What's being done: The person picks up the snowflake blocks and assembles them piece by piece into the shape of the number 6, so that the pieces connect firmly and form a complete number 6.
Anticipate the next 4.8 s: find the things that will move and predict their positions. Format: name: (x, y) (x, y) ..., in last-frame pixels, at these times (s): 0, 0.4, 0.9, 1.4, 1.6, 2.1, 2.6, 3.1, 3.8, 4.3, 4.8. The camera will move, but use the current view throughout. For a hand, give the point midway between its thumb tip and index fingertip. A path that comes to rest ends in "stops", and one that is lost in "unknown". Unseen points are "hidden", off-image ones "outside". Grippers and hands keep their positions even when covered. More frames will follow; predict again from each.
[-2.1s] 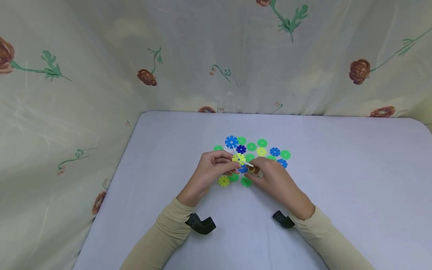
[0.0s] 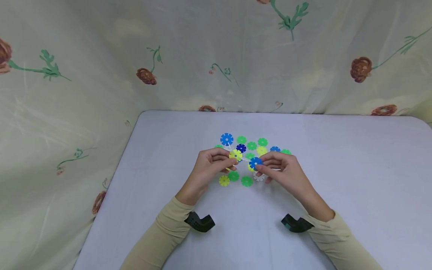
blue snowflake block: (256, 164) (256, 165) (255, 165) (256, 168) (254, 169) (254, 170) (251, 170) stops
right hand: (259, 164) (259, 165) (258, 165) (258, 167) (256, 168) stops

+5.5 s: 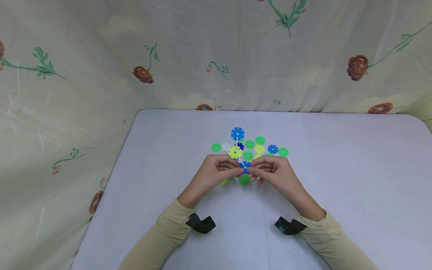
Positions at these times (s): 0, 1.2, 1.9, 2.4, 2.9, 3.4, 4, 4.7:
white snowflake block: hidden (257, 174) (258, 174) (256, 172) (252, 165) (250, 166) (247, 169) (246, 172)
left hand: (246, 168) (242, 164) (242, 164) (241, 162) (239, 161) (240, 161) (240, 164) (240, 166)

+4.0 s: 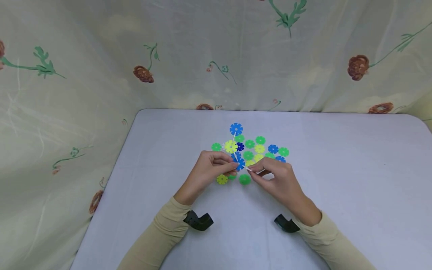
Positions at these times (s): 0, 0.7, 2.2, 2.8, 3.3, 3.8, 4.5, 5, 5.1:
right hand: (252, 170) (251, 172) (252, 168) (254, 163) (253, 163) (253, 164) (259, 164) stops

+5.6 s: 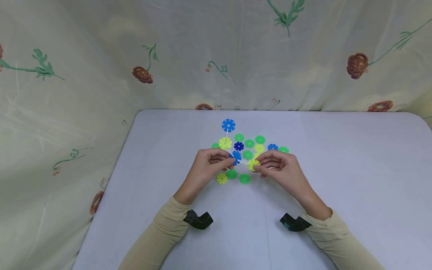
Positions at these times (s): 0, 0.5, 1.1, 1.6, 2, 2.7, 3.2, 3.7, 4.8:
chain of joined snowflake blocks: (225, 143) (227, 144) (227, 144) (227, 144) (226, 144) (226, 145) (226, 145) (228, 143) (240, 138)
yellow snowflake block: (254, 165) (253, 167) (252, 169) (252, 169) (251, 169) (250, 168) (251, 169) (249, 169) (247, 171)

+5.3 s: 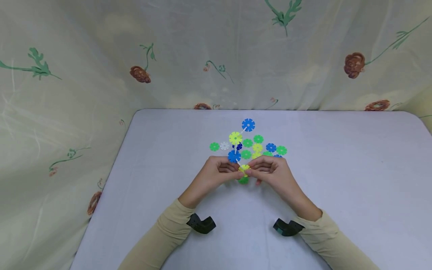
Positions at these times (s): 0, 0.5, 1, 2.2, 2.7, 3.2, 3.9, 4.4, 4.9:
chain of joined snowflake blocks: (236, 138) (233, 136) (232, 135) (231, 135) (231, 135) (230, 134) stops
blue snowflake block: (234, 156) (232, 154) (231, 153) (231, 153) (231, 153) (230, 152) stops
white snowflake block: (240, 164) (237, 162) (237, 161) (236, 161) (236, 161) (235, 160) (234, 157) stops
blue snowflake block: (278, 157) hidden hidden (279, 160) (280, 160) (277, 162) (255, 163) (250, 165) (249, 165)
right hand: (250, 167) (255, 161) (268, 154) (277, 159) (278, 160) (277, 160) (261, 162) (258, 166) (255, 167)

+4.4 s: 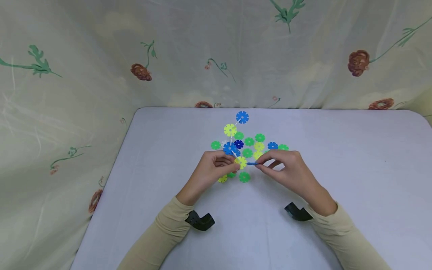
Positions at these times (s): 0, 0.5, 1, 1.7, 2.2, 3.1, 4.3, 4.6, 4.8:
right hand: (259, 165) (256, 166) (254, 166) (254, 168) (252, 168) (251, 168) (252, 163) (250, 168) (248, 171)

